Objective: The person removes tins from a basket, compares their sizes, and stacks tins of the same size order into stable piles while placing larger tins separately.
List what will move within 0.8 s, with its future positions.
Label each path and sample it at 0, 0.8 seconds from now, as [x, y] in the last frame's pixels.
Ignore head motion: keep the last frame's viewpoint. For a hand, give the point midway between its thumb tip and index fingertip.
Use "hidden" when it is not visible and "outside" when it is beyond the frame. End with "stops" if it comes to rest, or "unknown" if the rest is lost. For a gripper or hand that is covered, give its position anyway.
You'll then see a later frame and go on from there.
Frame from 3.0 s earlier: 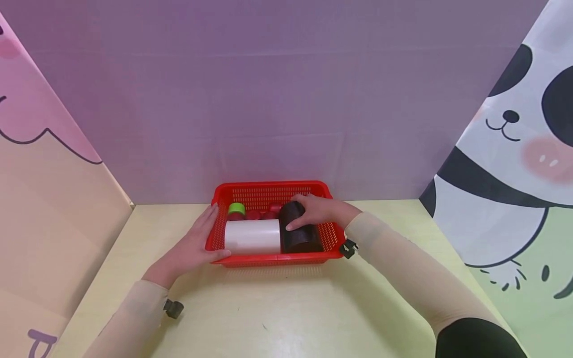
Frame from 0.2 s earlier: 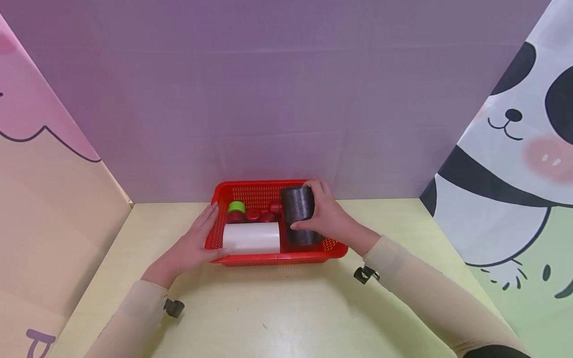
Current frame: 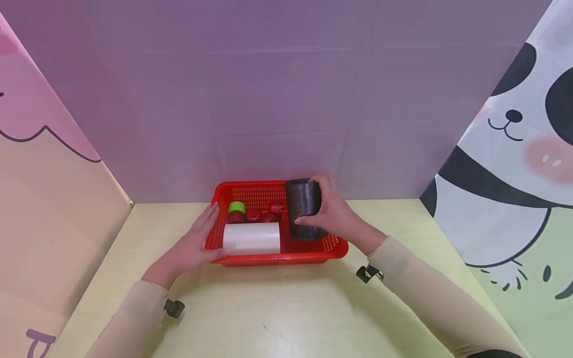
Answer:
large black tin: [304, 209] [324, 191]
right hand: [313, 201] [336, 185]

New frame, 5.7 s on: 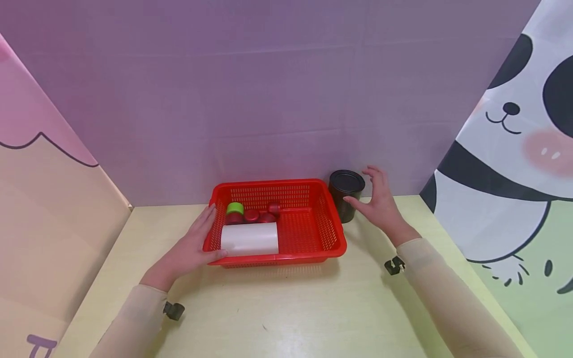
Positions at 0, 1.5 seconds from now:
right hand: [362, 186] [294, 216]

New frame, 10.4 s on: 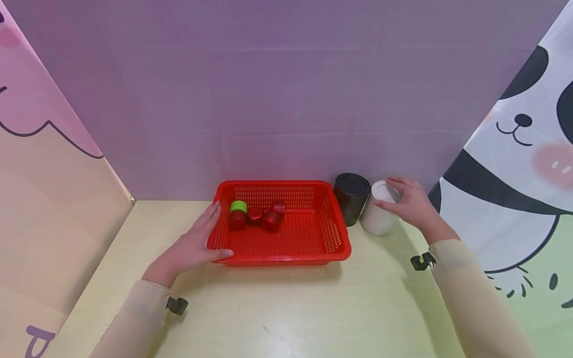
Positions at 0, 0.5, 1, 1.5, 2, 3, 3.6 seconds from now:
large white tin: [381, 209] [381, 206] [381, 203] [380, 202] [381, 202] [386, 197] [386, 197]
right hand: [388, 192] [387, 188] [386, 185] [387, 185] [387, 181] [327, 190] [300, 190]

